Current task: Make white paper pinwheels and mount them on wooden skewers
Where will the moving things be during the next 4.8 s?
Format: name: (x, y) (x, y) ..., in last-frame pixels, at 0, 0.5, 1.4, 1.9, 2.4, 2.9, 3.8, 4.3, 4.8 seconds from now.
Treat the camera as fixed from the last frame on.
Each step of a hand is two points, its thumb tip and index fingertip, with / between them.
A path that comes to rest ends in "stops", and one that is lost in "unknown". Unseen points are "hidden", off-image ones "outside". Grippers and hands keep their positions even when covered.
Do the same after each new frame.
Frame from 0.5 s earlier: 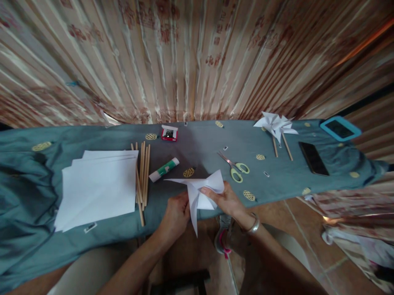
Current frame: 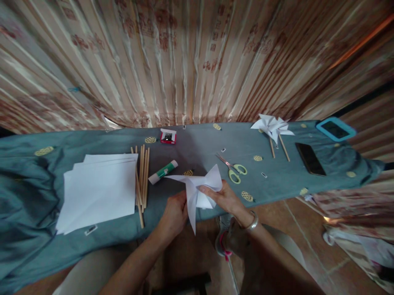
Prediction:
white paper pinwheel on a wooden skewer: (197, 188) (201, 185) (201, 187) (198, 185) (196, 185) (201, 177) (206, 163) (198, 152) (196, 150)
left hand: (193, 202)/(196, 210) (196, 198)/(192, 212) (198, 200)/(192, 214) (192, 201)/(192, 215) (189, 206)/(190, 216) (196, 194)/(199, 201) (195, 191)/(195, 196) (192, 183)/(192, 183) (191, 181)/(192, 180)
right hand: (199, 189)/(204, 195) (205, 187)/(204, 188) (204, 187)/(206, 191) (201, 185)/(203, 189) (199, 184)/(201, 189) (205, 178)/(203, 178) (219, 167)/(212, 163) (230, 158)/(218, 155) (206, 176)/(193, 177)

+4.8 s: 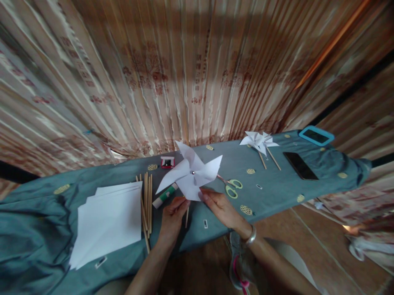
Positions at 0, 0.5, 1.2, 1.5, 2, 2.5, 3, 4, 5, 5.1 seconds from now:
white paper pinwheel on a wooden skewer: (192, 173) (188, 170) (196, 162) (222, 180) (214, 176) (200, 169) (212, 177) (202, 171) (197, 163) (200, 162)
left hand: (191, 201)/(192, 201) (189, 199)/(191, 197) (194, 204)/(194, 200) (201, 214)/(204, 210) (202, 214)/(205, 214) (197, 209)/(200, 206) (203, 214)/(205, 211) (198, 210)/(202, 208) (200, 209)/(199, 204) (200, 208)/(199, 202)
right hand: (202, 195)/(192, 197) (186, 223)/(186, 225) (219, 189)/(215, 187) (239, 177)/(238, 157) (238, 182)/(229, 166) (208, 211)/(200, 205) (251, 181)/(252, 157) (205, 219)/(197, 205) (200, 219)/(201, 225) (202, 216)/(203, 223)

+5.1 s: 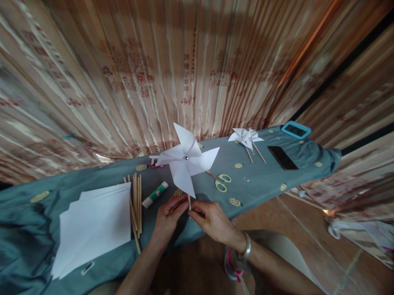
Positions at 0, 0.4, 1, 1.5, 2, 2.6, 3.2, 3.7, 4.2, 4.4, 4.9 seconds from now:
white paper pinwheel on a wooden skewer: (187, 159) (226, 136) (243, 139) (238, 140) (238, 137) (237, 138) (234, 141) stops
left hand: (189, 204)/(189, 198) (189, 203)/(188, 197) (190, 203)/(191, 200) (191, 204)/(192, 201) (191, 205)/(192, 201) (192, 205)/(193, 202) (186, 203)/(189, 200) (128, 199)/(134, 192) (118, 210)/(124, 201) (111, 214)/(116, 206) (113, 216)/(119, 209)
right hand: (191, 211)/(192, 218) (216, 182)/(216, 187) (248, 170)/(249, 171) (249, 165)/(251, 170) (249, 162)/(248, 163) (251, 163)/(250, 166) (243, 166)/(246, 167) (163, 199)/(156, 192) (135, 215)/(133, 205) (118, 244)/(120, 220) (120, 246)/(118, 237)

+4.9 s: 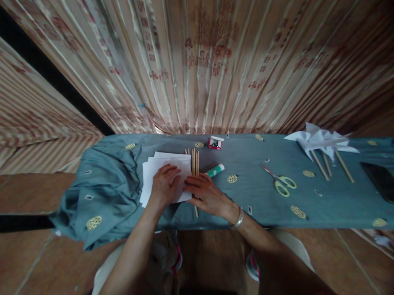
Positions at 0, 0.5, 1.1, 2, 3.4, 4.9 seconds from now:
white square paper sheet: (170, 179) (181, 177) (193, 171) (208, 173) (252, 190) (260, 179)
left hand: (177, 175)/(181, 171) (178, 169)/(181, 167) (187, 173)/(189, 175) (193, 171)/(199, 169) (231, 201)/(242, 195) (168, 183)/(171, 178)
right hand: (185, 201)/(182, 193) (186, 187)/(192, 192) (203, 166)/(198, 163) (215, 184)/(211, 186) (253, 212)/(247, 195) (270, 183)/(271, 181)

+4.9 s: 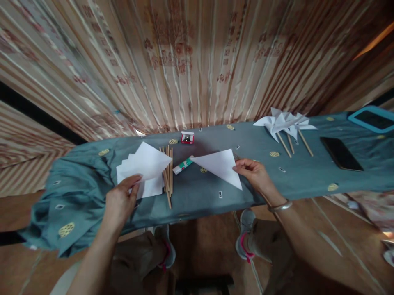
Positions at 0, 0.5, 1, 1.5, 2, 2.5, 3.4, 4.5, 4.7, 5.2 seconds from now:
white square paper sheet: (222, 166) (209, 177) (213, 174) (221, 179) (217, 176) (214, 175) (214, 176) (214, 175) (215, 178) (214, 179)
left hand: (138, 182)/(143, 177) (182, 193)/(182, 173) (210, 193)/(215, 193) (218, 197)/(218, 189) (209, 187)/(207, 169) (222, 208)/(225, 190) (223, 212)/(221, 189) (210, 193)/(208, 179) (211, 197)/(210, 182) (210, 200)/(211, 186)
right hand: (232, 168)/(234, 167) (225, 196)/(219, 198) (229, 195)/(222, 187) (230, 189)/(231, 197) (226, 173)/(223, 176) (224, 168)/(220, 164) (224, 171)/(216, 164) stops

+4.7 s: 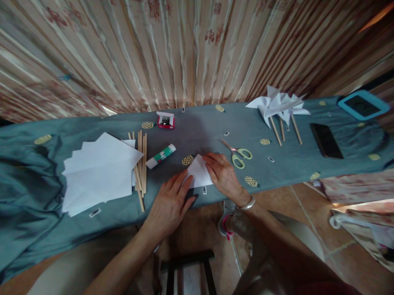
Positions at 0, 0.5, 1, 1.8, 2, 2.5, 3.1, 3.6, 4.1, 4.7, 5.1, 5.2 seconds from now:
white square paper sheet: (198, 173) (197, 173) (196, 173) (196, 173) (198, 171) (200, 172) (208, 176) (206, 177) (196, 177) (190, 178) (196, 177) (196, 177)
left hand: (193, 195)/(192, 178) (191, 198)/(194, 182) (202, 209)/(204, 188) (203, 213)/(206, 188) (202, 212)/(204, 187) (199, 207)/(203, 186) (201, 206)/(208, 189) (198, 209)/(207, 190) (195, 208)/(202, 188) (188, 209)/(196, 192) stops
right hand: (208, 164)/(200, 158) (208, 164)/(200, 158) (206, 165)/(198, 158) (201, 177)/(203, 161) (210, 179)/(213, 161) (234, 177)/(227, 164) (233, 193)/(222, 176) (224, 192)/(219, 195) (204, 175)/(197, 178) (188, 170)/(184, 174) (196, 171)/(193, 174) (197, 171)/(194, 174)

